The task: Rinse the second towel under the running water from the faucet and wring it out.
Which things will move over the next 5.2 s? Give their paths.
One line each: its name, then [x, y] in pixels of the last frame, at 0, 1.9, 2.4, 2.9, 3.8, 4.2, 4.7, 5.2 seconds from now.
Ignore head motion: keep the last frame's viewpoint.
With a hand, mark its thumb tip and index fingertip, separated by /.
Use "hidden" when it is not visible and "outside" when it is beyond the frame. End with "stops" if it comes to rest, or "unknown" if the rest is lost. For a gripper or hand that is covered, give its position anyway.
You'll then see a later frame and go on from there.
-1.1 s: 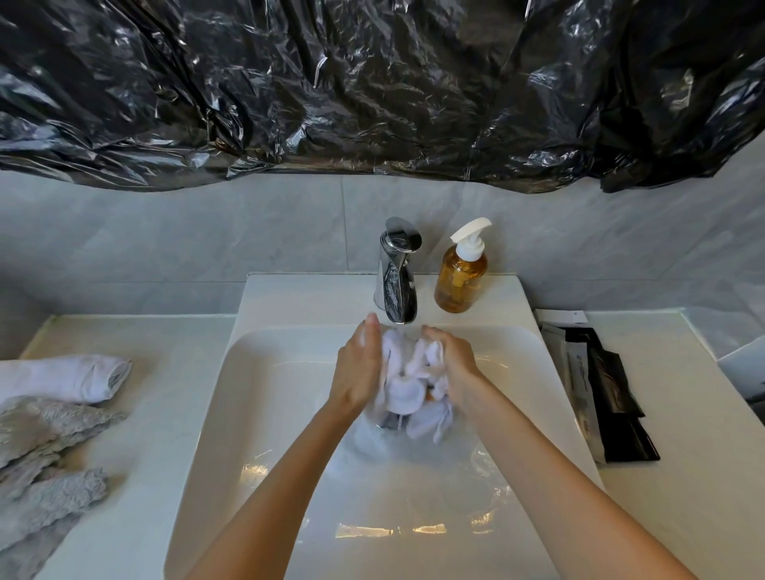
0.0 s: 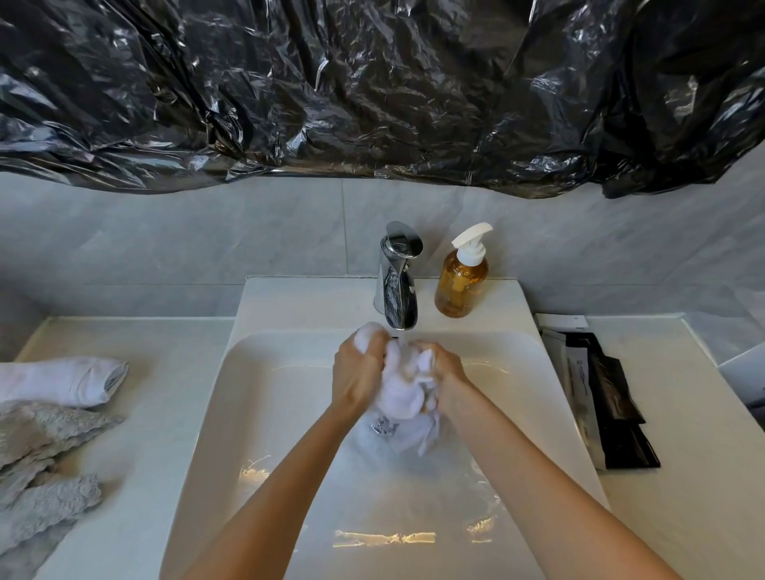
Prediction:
white towel with orange logo: [403, 385] [448, 389] [411, 402] [411, 433] [401, 461] [404, 434] [423, 431] [407, 435]
left hand: [379, 333]/[392, 347] [387, 338]/[419, 358] unknown
right hand: [411, 345]/[410, 365] [460, 348]/[471, 336] [423, 368]/[416, 351] [403, 338]/[398, 357] [403, 339]/[405, 348] [413, 335]/[400, 348] [413, 336]/[417, 335] [406, 330]/[407, 348]

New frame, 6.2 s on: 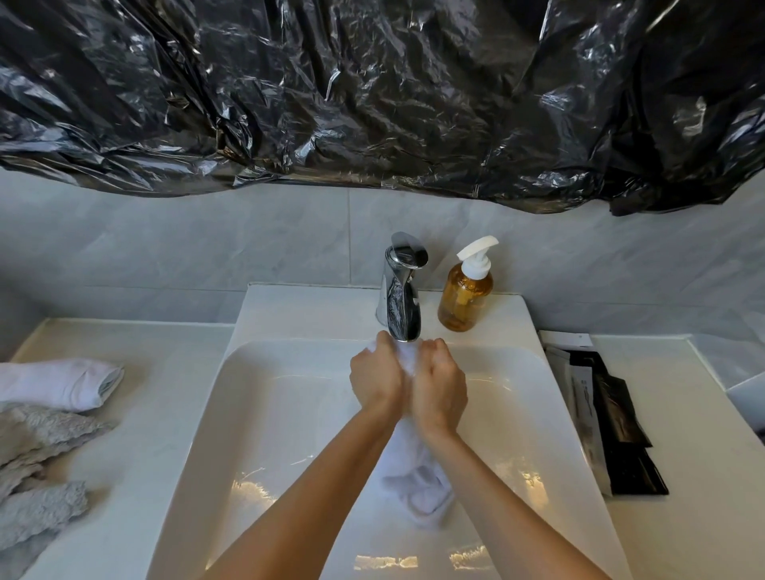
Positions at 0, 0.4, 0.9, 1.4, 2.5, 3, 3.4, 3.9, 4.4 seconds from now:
white towel with orange logo: [409, 454] [418, 432] [401, 459] [412, 430] [403, 464] [408, 423] [398, 469] [401, 422] [411, 422]
left hand: [380, 339]/[397, 359] [417, 348]/[398, 335] [387, 346]/[392, 357] [420, 332]/[402, 334] [350, 405]/[329, 399] [379, 346]/[392, 350] unknown
right hand: [426, 340]/[417, 362] [421, 350]/[415, 369] [410, 345]/[409, 357] [433, 326]/[420, 350] [420, 413]/[449, 397] [445, 347]/[434, 365] [399, 348]/[400, 370] [422, 337]/[424, 357] [446, 313]/[429, 338]

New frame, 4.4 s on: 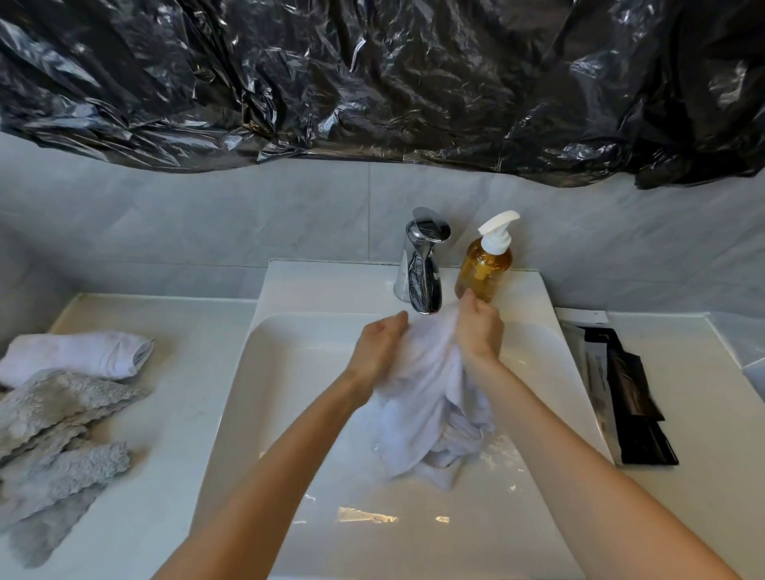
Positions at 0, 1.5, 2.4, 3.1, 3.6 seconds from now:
white towel with orange logo: [430, 392] [449, 374] [386, 416] [418, 408] [425, 396]
left hand: [408, 309]/[405, 332] [386, 420]/[379, 347] [405, 383]/[412, 356] [441, 339]/[417, 312] [409, 319]/[419, 321]
right hand: [465, 288]/[448, 312] [470, 315]/[474, 298] [453, 460]/[451, 360] [400, 386]/[408, 355] [414, 372]/[412, 322]

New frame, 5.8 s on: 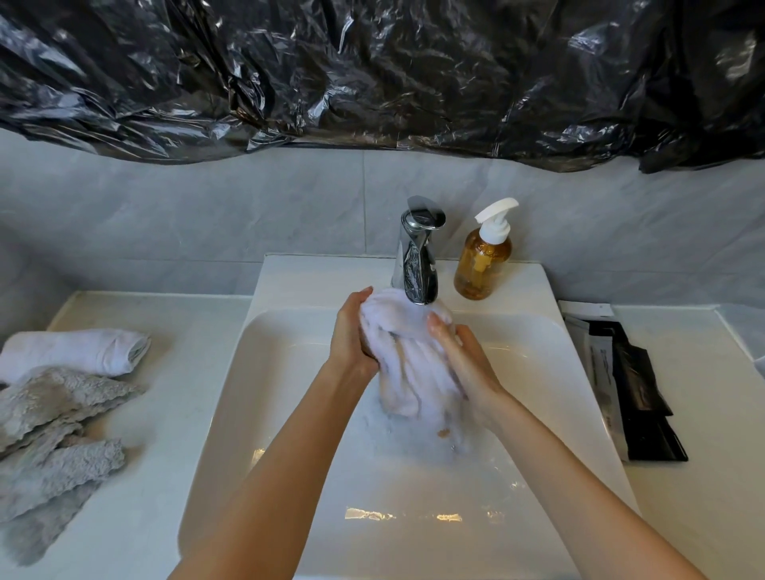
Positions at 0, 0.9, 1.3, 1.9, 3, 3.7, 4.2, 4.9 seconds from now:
white towel with orange logo: [409, 361] [413, 360] [423, 354] [403, 353] [401, 358] [400, 351] [400, 341] [410, 348]
left hand: [378, 289]/[395, 291] [394, 299]/[388, 323] [414, 315]/[402, 309] [382, 319]/[383, 328] [390, 315]/[397, 320] [403, 305]/[397, 316] [373, 302]/[364, 309] [388, 304]/[373, 305]
right hand: [427, 311]/[428, 328] [434, 307]/[428, 319] [456, 307]/[450, 318] [415, 312]/[433, 340] [399, 307]/[416, 327] [404, 302]/[405, 311] [409, 304]/[414, 322] [401, 305]/[402, 317]

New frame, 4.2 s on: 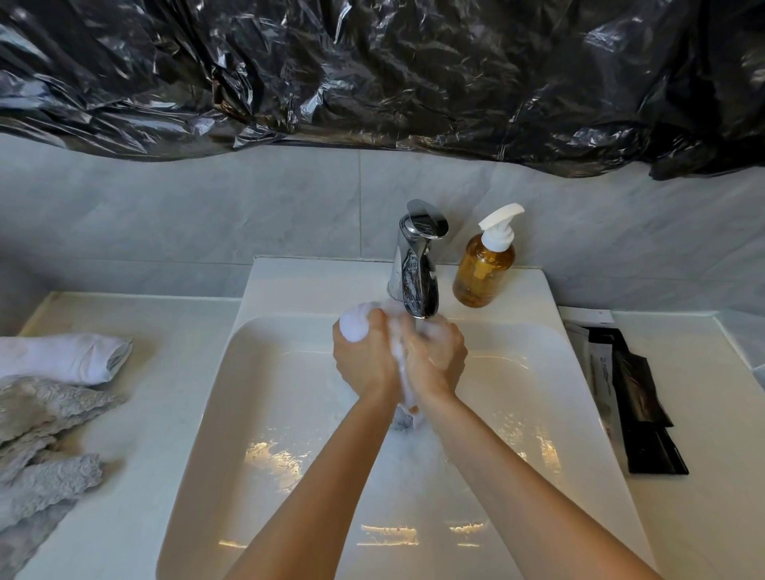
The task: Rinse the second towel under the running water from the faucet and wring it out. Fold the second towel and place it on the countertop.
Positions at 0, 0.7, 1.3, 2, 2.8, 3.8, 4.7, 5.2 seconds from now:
white towel with orange logo: [397, 353] [407, 361] [405, 363] [398, 375] [422, 370] [432, 359] [309, 376] [301, 361]
chrome faucet handle: [426, 219] [426, 219] [426, 219] [426, 219] [426, 219] [426, 219] [422, 228] [425, 234]
left hand: [369, 311]/[359, 317] [385, 313]/[369, 314] [399, 326]/[387, 324] [371, 332]/[374, 333] [399, 318]/[405, 338] [410, 311]/[437, 324] [307, 347]/[322, 341] [294, 371]/[288, 291]
right hand: [406, 314]/[411, 334] [399, 317]/[399, 326] [422, 328]/[414, 347] [392, 319]/[397, 328] [447, 326]/[434, 350] [475, 302]/[466, 340] [423, 275]/[428, 217] [366, 341]/[346, 308]

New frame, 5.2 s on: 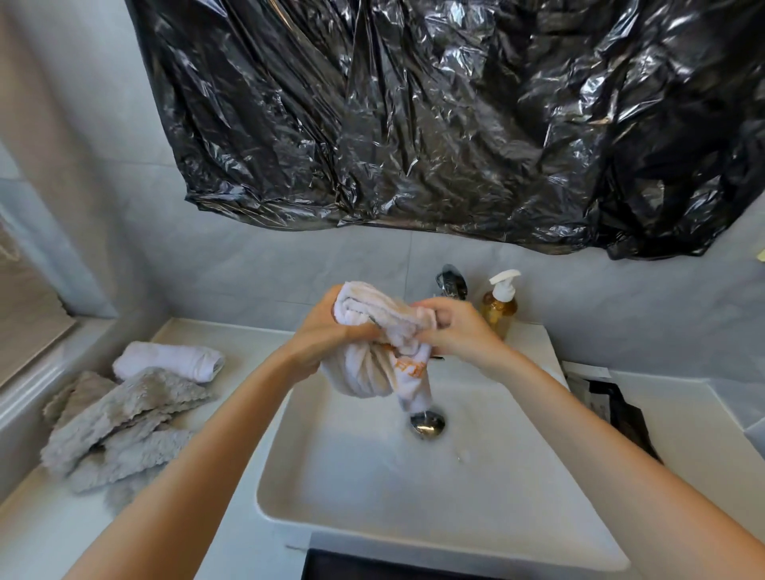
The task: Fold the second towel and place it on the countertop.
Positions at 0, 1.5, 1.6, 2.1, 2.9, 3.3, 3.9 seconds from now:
white towel with orange logo: [379, 341] [318, 180] [326, 194] [360, 285] [493, 315] [496, 358] [478, 360]
left hand: [381, 337]/[375, 300] [329, 211]/[310, 197] [317, 227]/[307, 225] [372, 186]/[396, 133] [401, 267]/[414, 207] [401, 335]/[429, 320] [478, 394]/[467, 386]
right hand: [415, 336]/[406, 314] outside outside [373, 308]/[397, 231] [449, 287]/[434, 292] [465, 358]/[467, 333] [514, 375]/[487, 354]

